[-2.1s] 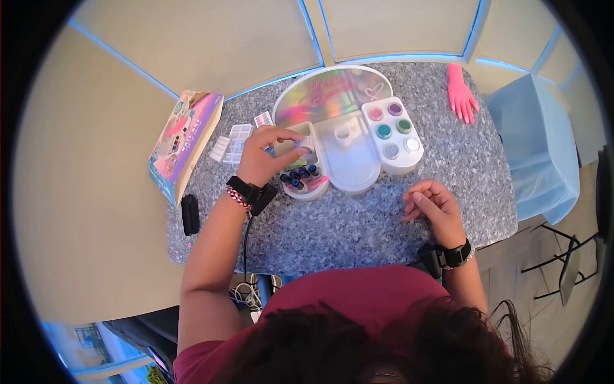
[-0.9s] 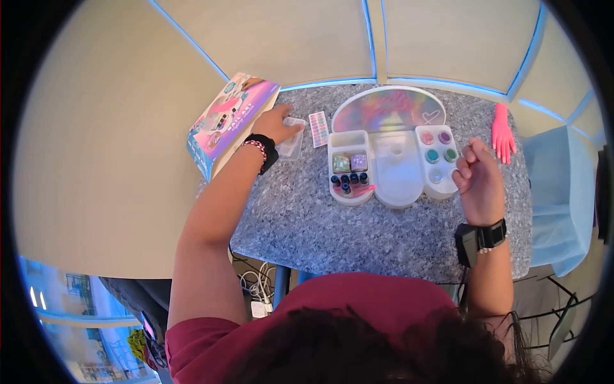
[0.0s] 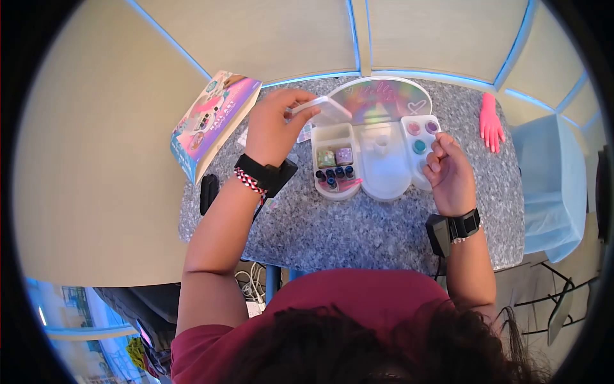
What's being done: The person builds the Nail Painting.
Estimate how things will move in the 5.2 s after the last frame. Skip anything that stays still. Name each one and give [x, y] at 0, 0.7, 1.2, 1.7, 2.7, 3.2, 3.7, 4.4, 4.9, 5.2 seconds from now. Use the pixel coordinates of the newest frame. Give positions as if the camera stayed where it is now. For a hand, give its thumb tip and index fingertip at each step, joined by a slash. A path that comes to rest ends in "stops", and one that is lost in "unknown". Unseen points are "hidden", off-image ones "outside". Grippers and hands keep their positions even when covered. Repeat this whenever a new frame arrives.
small white gem sheet: [244, 137] [249, 134] [251, 133] [327, 126] [341, 130] hidden hidden hidden hidden hidden
clear plastic lid: [284, 170] [284, 170] [284, 170] [284, 170] [284, 170] [284, 170] [282, 165] [319, 128] hidden hidden
colorful nail sticker sheet: [304, 133] [304, 133] [304, 133] [304, 133] [304, 133] [304, 133] [304, 133] [301, 129] [299, 128] [262, 86]
left hand: [316, 108]/[311, 98] [288, 134]/[274, 127] [256, 142]/[243, 122] [312, 123]/[309, 113] [336, 135]/[340, 121] [285, 182]/[292, 145] [284, 173]/[290, 142] [324, 126]/[322, 115] [300, 117]/[292, 105] [248, 88]/[239, 83]
right hand: [446, 136]/[436, 133] [461, 149]/[448, 144] [453, 158]/[443, 154] [459, 161]/[451, 157] [459, 165]/[451, 160] unknown

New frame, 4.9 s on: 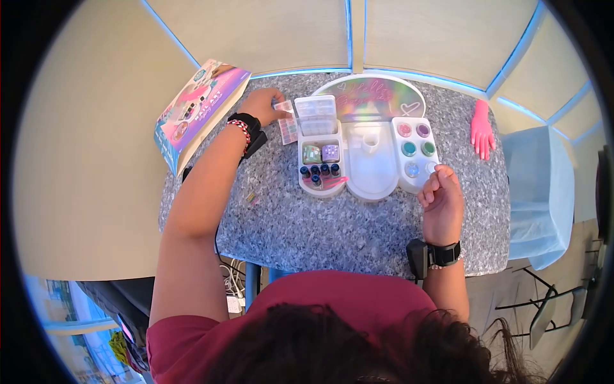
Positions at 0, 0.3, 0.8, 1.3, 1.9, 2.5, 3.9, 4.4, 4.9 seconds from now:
colorful nail sticker sheet: [286, 122] [250, 76] [296, 132] [313, 130] [323, 123] stops
small packet of gold decorations: [251, 198] [251, 198] hidden hidden [261, 190] [304, 126] hidden hidden hidden
pink practice hand: [482, 130] [482, 130] [482, 130] [482, 130] [482, 130] [482, 130] [477, 120] [421, 135] [371, 135]
left hand: [287, 111]/[280, 99] [236, 78]/[227, 73] [266, 173]/[252, 157] [247, 198]/[237, 188] [260, 191]/[251, 186] [301, 129]/[301, 126] [289, 142]/[285, 111] [282, 156]/[289, 140] [274, 172]/[285, 155]
right hand: [445, 168]/[437, 164] [401, 145]/[395, 131] [331, 120]/[329, 115] [335, 130]/[324, 122] [413, 157]/[412, 131] [490, 220]/[495, 205] [467, 133]/[482, 112] [428, 141]/[414, 108] [360, 165]/[378, 125]

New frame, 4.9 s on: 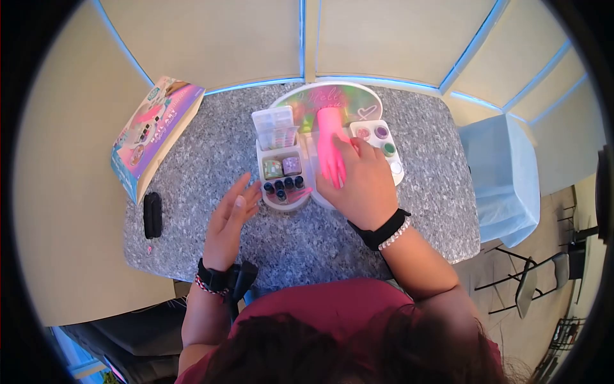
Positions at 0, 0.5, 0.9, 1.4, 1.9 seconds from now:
pink practice hand: [332, 144] [331, 131] [335, 134] stops
white nail art station: [329, 152] [334, 134] stops
left hand: [238, 192]/[246, 173] [252, 165]/[259, 151] [250, 139]/[258, 140] [209, 124]/[225, 131] [219, 136]/[229, 151]
right hand: [324, 175]/[339, 134] [318, 162]/[337, 126] [399, 122]/[397, 120] [451, 133]/[433, 131] [441, 133]/[431, 144]

